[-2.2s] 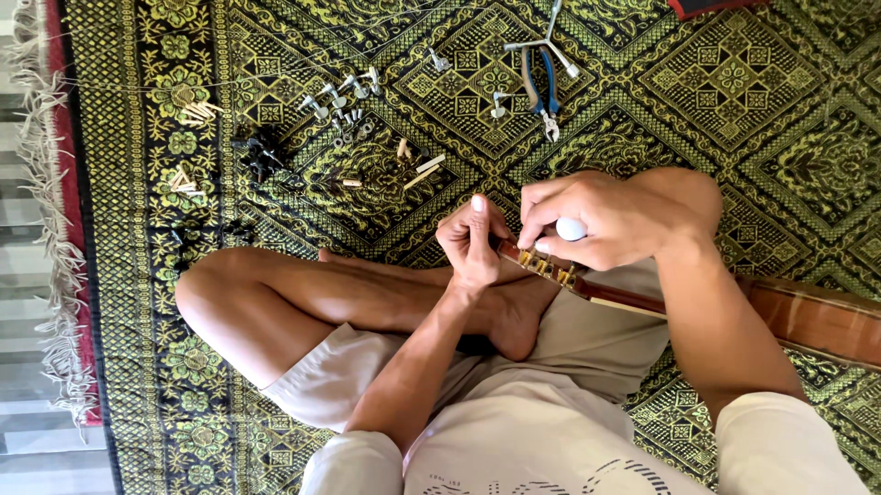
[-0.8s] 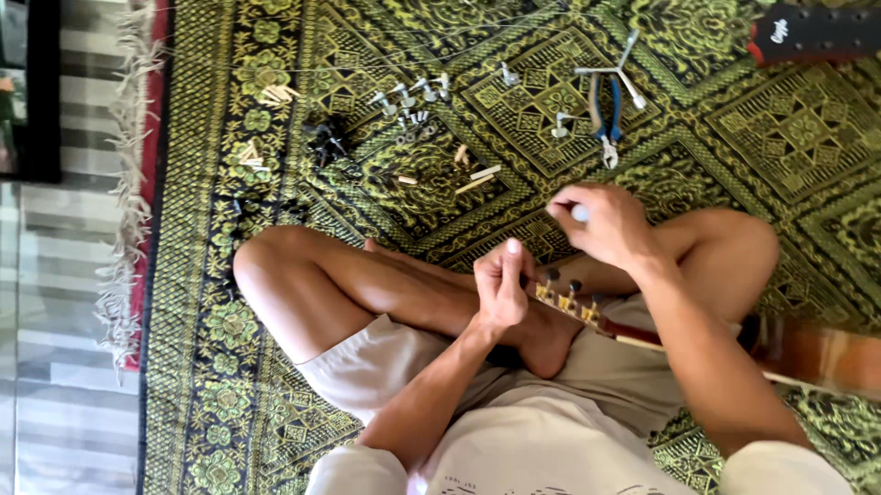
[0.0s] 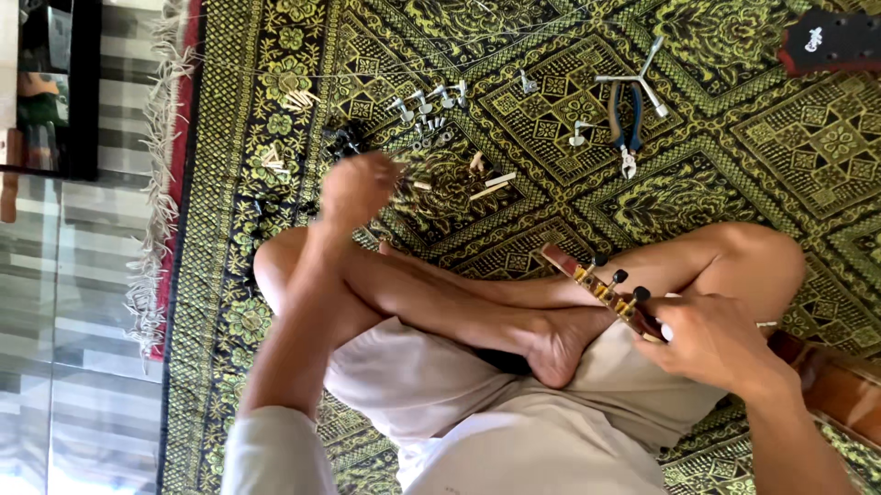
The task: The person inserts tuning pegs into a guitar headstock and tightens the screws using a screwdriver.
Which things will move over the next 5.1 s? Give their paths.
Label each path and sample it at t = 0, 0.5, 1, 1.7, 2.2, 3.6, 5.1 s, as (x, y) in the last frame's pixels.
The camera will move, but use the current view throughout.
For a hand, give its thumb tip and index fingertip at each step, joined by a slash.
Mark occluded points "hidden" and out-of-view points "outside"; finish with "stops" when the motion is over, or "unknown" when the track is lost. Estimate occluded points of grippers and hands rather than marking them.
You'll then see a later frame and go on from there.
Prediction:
brown wooden guitar with slotted headstock: (801, 368) (791, 373) (800, 382) (817, 426) outside (792, 459) (788, 455)
American flag pattern screwdriver: (695, 330) (690, 336) (688, 337) (717, 354) (678, 393) (674, 191) (657, 186)
left hand: (398, 168)/(394, 179) (372, 184)/(359, 189) (368, 187)/(358, 192) (466, 185)/(473, 185) (556, 218)/(562, 224) (564, 213)/(570, 208) (560, 205)/(572, 205)
right hand: (637, 335)/(665, 337) (631, 345)/(644, 335) (631, 345)/(645, 339) (591, 352)/(637, 353) (590, 383)/(642, 385) (705, 176)/(740, 151) (676, 184)/(727, 141)

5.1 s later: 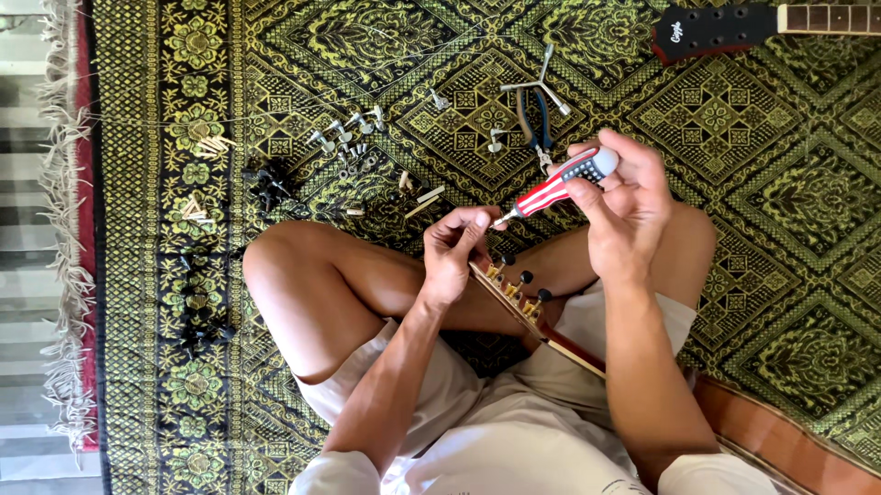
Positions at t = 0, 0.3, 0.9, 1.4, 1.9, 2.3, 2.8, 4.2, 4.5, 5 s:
brown wooden guitar with slotted headstock: (716, 408) (713, 406) (705, 407) (702, 409) (699, 406) (698, 408) (697, 407) (717, 390) stops
American flag pattern screwdriver: (557, 186) (568, 197) (533, 249) (531, 247) (524, 254) (512, 270) (518, 273) (532, 219) stops
small metal screw: (490, 226) (497, 238) (482, 271) (481, 271) (481, 273) (477, 275) (476, 277) (486, 260) stops
left hand: (483, 215)/(494, 213) (466, 211)/(493, 240) (460, 220)/(492, 259) (462, 221)/(494, 260) (463, 224)/(499, 256) (467, 230)/(496, 261) (467, 230)/(496, 262) (464, 216)/(500, 250) stops
right hand: (572, 181)/(606, 137) (579, 197)/(625, 145) (538, 267)/(574, 223) (533, 264)/(568, 218) (521, 270)/(550, 236) (525, 286)/(538, 261) (558, 289)/(562, 267) (571, 215)/(577, 193) (566, 219)/(576, 199) (571, 217)/(566, 205)

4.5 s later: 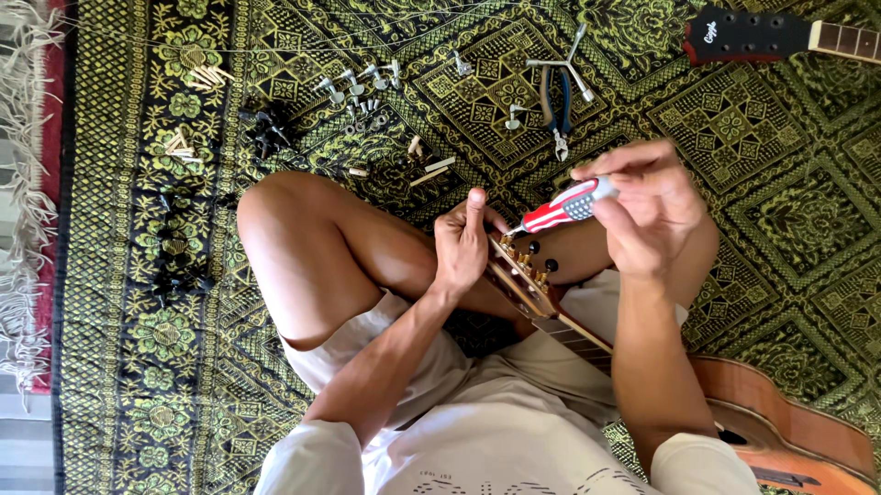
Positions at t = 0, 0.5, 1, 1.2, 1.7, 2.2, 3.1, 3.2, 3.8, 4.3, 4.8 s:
right hand: (599, 204)/(614, 184) (605, 202)/(605, 189) (592, 201)/(601, 183) (596, 204)/(602, 185) (594, 205)/(601, 184) (588, 209)/(604, 193) (590, 213)/(601, 195) (590, 213)/(600, 195) (578, 212)/(598, 189) (572, 215)/(598, 190) (569, 215)/(585, 194)

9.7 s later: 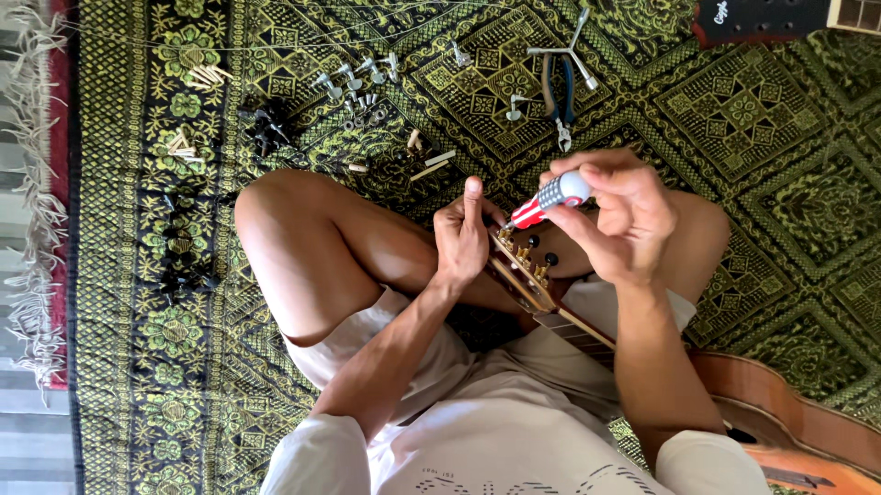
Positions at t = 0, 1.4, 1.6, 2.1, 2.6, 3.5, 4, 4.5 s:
American flag pattern screwdriver: (548, 201) (545, 206) (544, 203) (547, 198) (547, 203) (601, 161) (617, 152) (613, 156)
left hand: (474, 181)/(506, 221) (473, 183)/(506, 224) (473, 183)/(505, 223) (476, 181)/(507, 222) (480, 185)/(509, 226) (494, 190)/(496, 235) (325, 131)/(334, 130) (355, 150)/(360, 150)
right hand: (548, 215)/(578, 177) (541, 216)/(572, 171) (540, 218)/(571, 174) (567, 206)/(576, 159) (556, 214)/(577, 169) (638, 160)/(672, 127) (651, 152)/(688, 123) (646, 153)/(683, 126)

